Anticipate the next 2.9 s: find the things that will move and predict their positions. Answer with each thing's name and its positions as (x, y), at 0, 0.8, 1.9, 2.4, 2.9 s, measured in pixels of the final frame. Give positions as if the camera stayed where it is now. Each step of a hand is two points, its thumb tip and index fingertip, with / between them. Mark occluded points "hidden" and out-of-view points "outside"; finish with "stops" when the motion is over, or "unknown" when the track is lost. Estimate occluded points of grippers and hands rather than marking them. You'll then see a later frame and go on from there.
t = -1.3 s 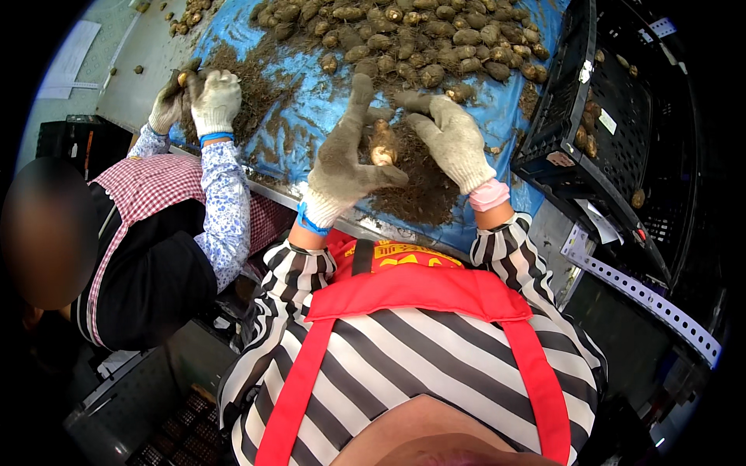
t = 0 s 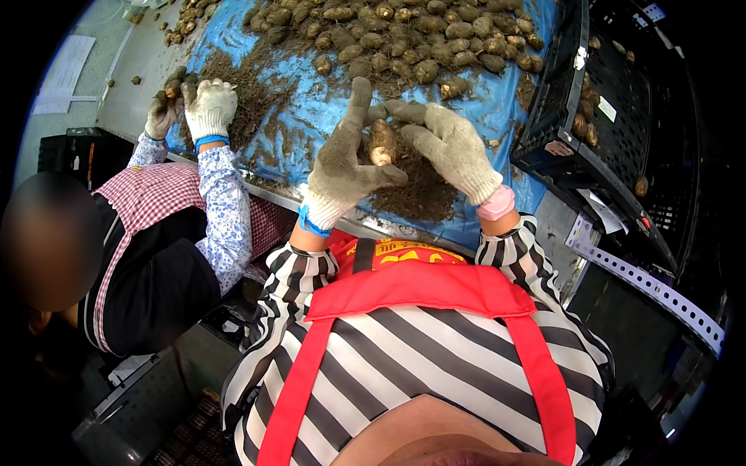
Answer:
left hand: (407, 183)/(360, 87) (392, 158)/(374, 106) (401, 164)/(354, 91) (398, 175)/(370, 101) (384, 162)/(377, 103)
right hand: (407, 133)/(398, 113) (396, 156)/(388, 128) (419, 135)/(414, 121) (421, 104)/(418, 97) (413, 117)/(406, 105)

